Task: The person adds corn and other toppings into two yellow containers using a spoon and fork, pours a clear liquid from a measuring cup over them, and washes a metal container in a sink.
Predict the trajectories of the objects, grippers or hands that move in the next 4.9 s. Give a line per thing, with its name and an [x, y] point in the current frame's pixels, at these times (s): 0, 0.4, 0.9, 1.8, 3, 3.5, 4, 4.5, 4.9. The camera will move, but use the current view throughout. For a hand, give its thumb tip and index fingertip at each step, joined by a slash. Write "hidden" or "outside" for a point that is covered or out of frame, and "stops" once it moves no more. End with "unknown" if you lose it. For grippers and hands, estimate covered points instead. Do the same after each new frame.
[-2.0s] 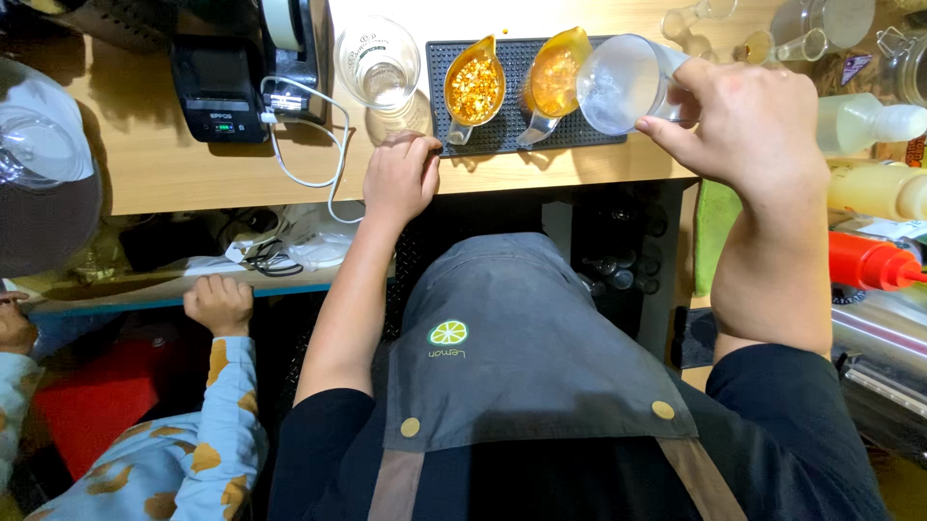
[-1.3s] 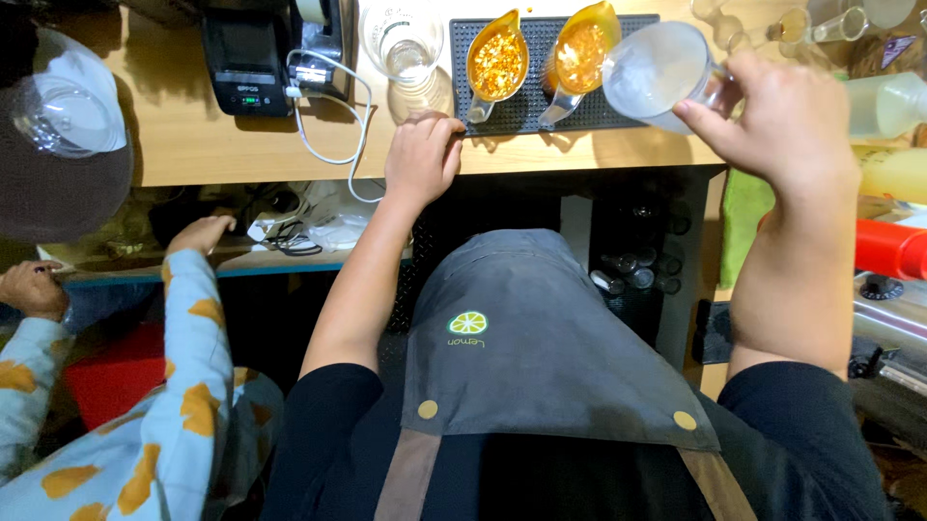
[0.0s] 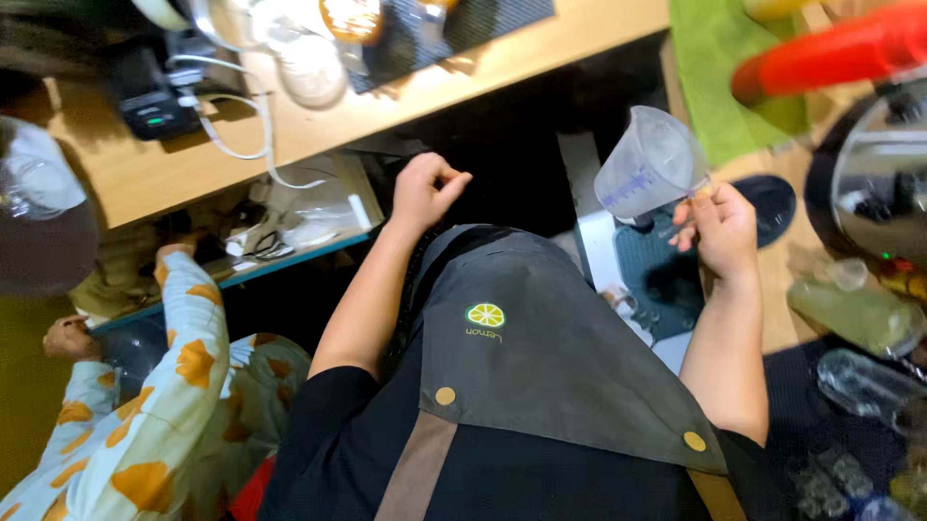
clear plastic measuring cup: [649, 164] [735, 234] [798, 216] [798, 215] hidden hidden hidden hidden hidden
left hand: [466, 175]/[450, 179] [615, 249]/[602, 245] [592, 269]/[581, 267] [562, 234]/[554, 232] [357, 68]/[350, 62] stops
right hand: [697, 194]/[691, 201] [764, 288]/[757, 282] [760, 301]/[790, 271] outside outside outside outside outside outside

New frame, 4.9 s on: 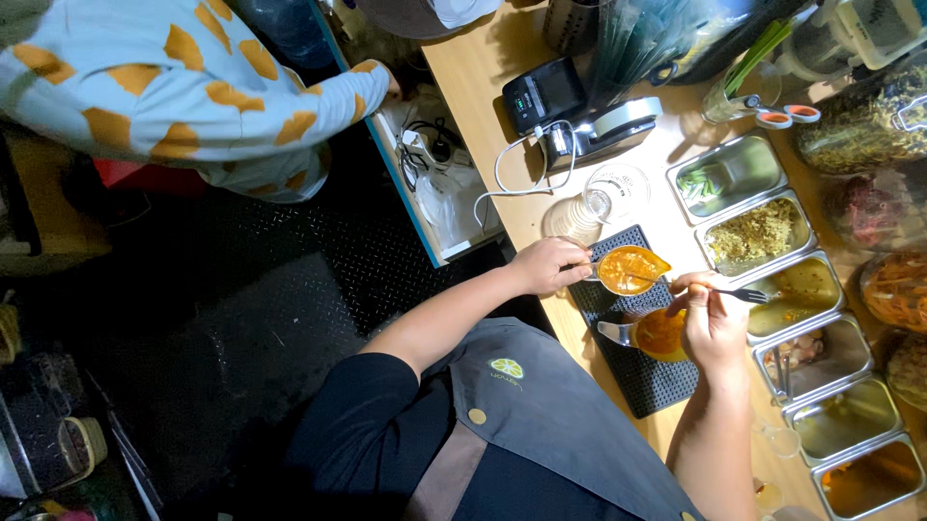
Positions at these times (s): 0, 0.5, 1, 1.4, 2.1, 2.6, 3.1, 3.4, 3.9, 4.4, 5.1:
long metal bar spoon with fork end: [695, 287] [701, 290] [706, 286] [701, 285] [707, 284] [706, 288] [708, 288] [706, 290] [706, 291] [710, 286] [724, 293]
right hand: [700, 280]/[683, 283] [704, 282]/[685, 288] [712, 279]/[693, 281] [708, 279]/[690, 281] [713, 279]/[696, 279] [712, 282]/[694, 285] [708, 283]/[692, 287] [708, 285]/[693, 288] [707, 286]/[689, 288] [713, 284]/[694, 285] [718, 289]/[699, 293]

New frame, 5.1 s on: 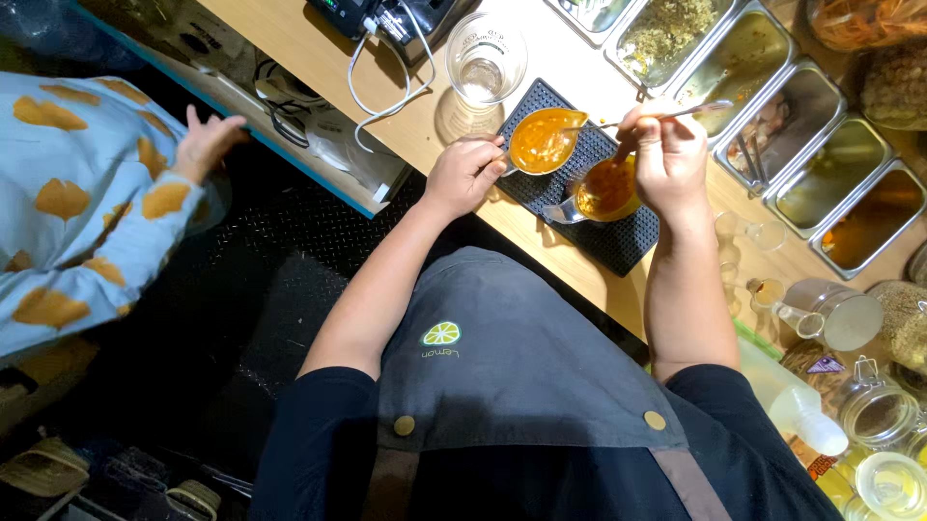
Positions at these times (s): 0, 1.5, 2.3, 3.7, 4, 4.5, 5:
long metal bar spoon with fork end: [645, 119] [687, 171] [681, 164] [647, 166] [634, 183] [606, 215] [681, 280]
left hand: [506, 163]/[500, 159] [507, 164]/[499, 160] [508, 165]/[500, 162] [495, 172]/[500, 155] [490, 178]/[500, 154] [487, 182]/[501, 154] [470, 220]/[482, 205]
right hand: [636, 118]/[619, 131] [721, 177]/[693, 172] [709, 170]/[682, 166] [621, 158]/[608, 161] [610, 173]/[597, 172] [604, 220]/[590, 213] [690, 294]/[676, 281]

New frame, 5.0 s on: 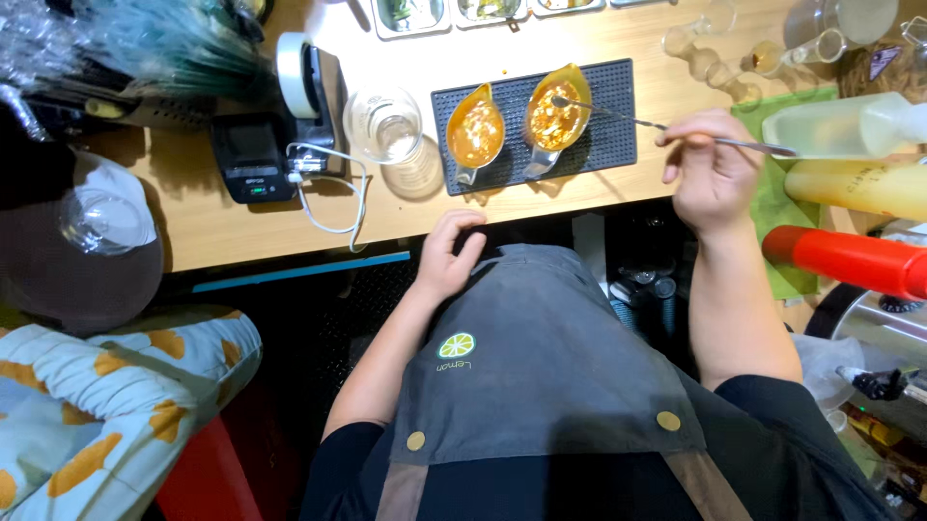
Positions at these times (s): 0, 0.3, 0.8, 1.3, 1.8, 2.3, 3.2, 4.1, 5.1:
long metal bar spoon with fork end: [674, 129] [647, 102] [634, 57] [629, 41] [627, 45] [623, 46] [617, 58] [622, 37] [627, 27]
left hand: [480, 234]/[478, 216] [537, 191]/[527, 156] [534, 171]/[538, 170] [536, 171]/[537, 168] [535, 169]/[537, 166] [536, 169]/[537, 167] [532, 169]/[535, 170] [541, 163]/[541, 154] [543, 165]/[544, 155]
right hand: [690, 132]/[670, 133] [639, 95]/[626, 106] [628, 56]/[617, 81] [622, 43]/[611, 66] [623, 41]/[612, 67] [618, 41]/[608, 68] [617, 46]/[607, 68] [624, 27]/[619, 51] [627, 19]/[622, 47]

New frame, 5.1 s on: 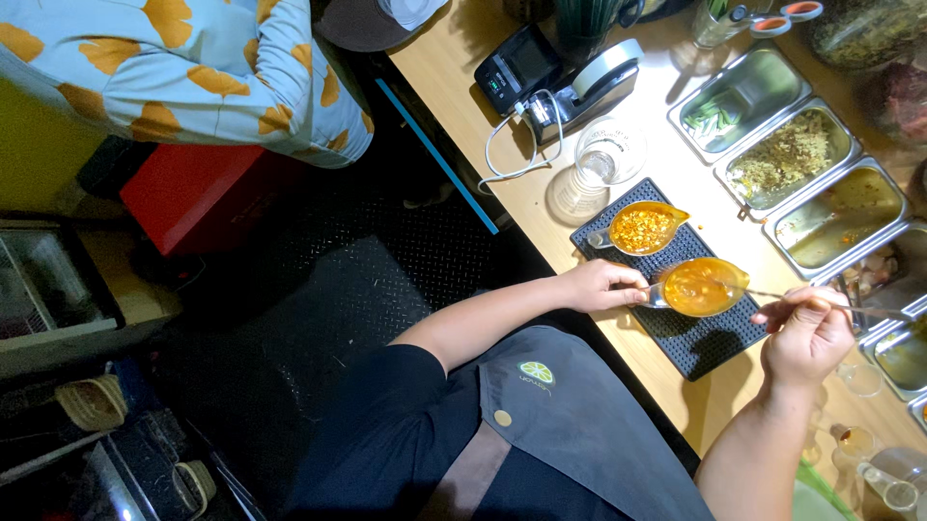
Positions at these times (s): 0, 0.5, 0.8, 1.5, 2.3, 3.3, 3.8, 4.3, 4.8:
long metal bar spoon with fork end: [804, 301] [808, 301] [814, 305] [806, 303] [801, 298] [766, 358] [705, 391] [630, 459] outside
left hand: [640, 299]/[647, 295] [640, 300]/[647, 295] [641, 300]/[647, 296] [634, 296]/[637, 296] [637, 296]/[639, 296] [532, 277]/[540, 276] [509, 296]/[517, 298] [510, 333]/[518, 334] [545, 390]/[553, 389]
right hand: [812, 297]/[783, 307] [815, 296]/[786, 306] [814, 299]/[787, 305] [804, 299]/[772, 301] [809, 299]/[775, 302] [780, 360]/[764, 354] [704, 418]/[709, 403] [653, 494]/[639, 470] outside

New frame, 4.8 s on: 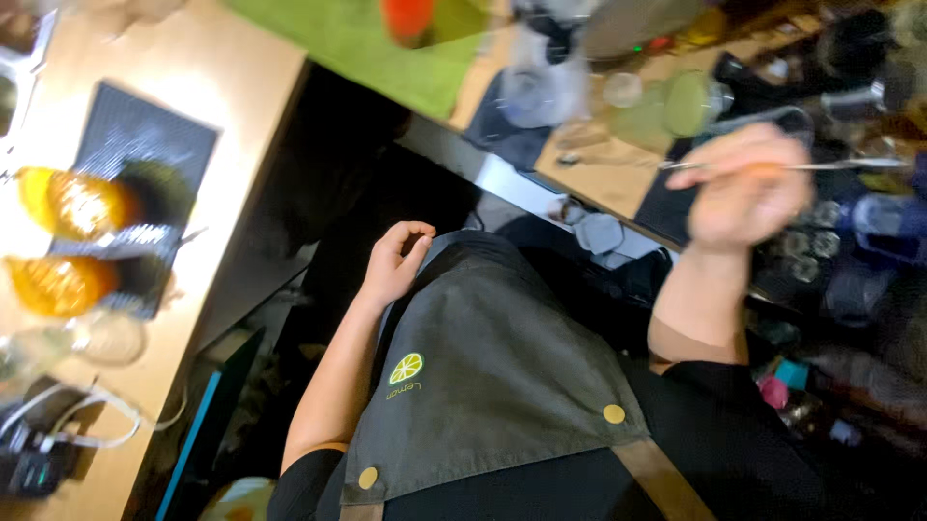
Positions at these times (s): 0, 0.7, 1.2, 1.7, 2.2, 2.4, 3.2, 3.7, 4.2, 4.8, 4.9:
small spouted cup of yellow mixture: [61, 285] [61, 285] [61, 285] [197, 138] [221, 126] [226, 124] [252, 134] stops
larger spouted cup of yellow mixture: [75, 204] [75, 204] [75, 204] [75, 204] [149, 64] [190, 55] [297, 89] stops
left hand: [429, 240]/[431, 231] [533, 271]/[533, 261] [396, 265]/[398, 255] [262, 182]/[244, 168] [282, 163]/[295, 162] [284, 163]/[297, 162] [241, 191]/[262, 192] [235, 187]/[256, 193] [237, 190]/[257, 194] stops
right hand: [759, 183]/[724, 168] [787, 281]/[777, 265] [659, 483]/[633, 465] [340, 127]/[332, 114] [331, 113]/[331, 127] [339, 107]/[339, 121] [259, 27]/[253, 21] [245, 30]/[243, 27] outside outside outside

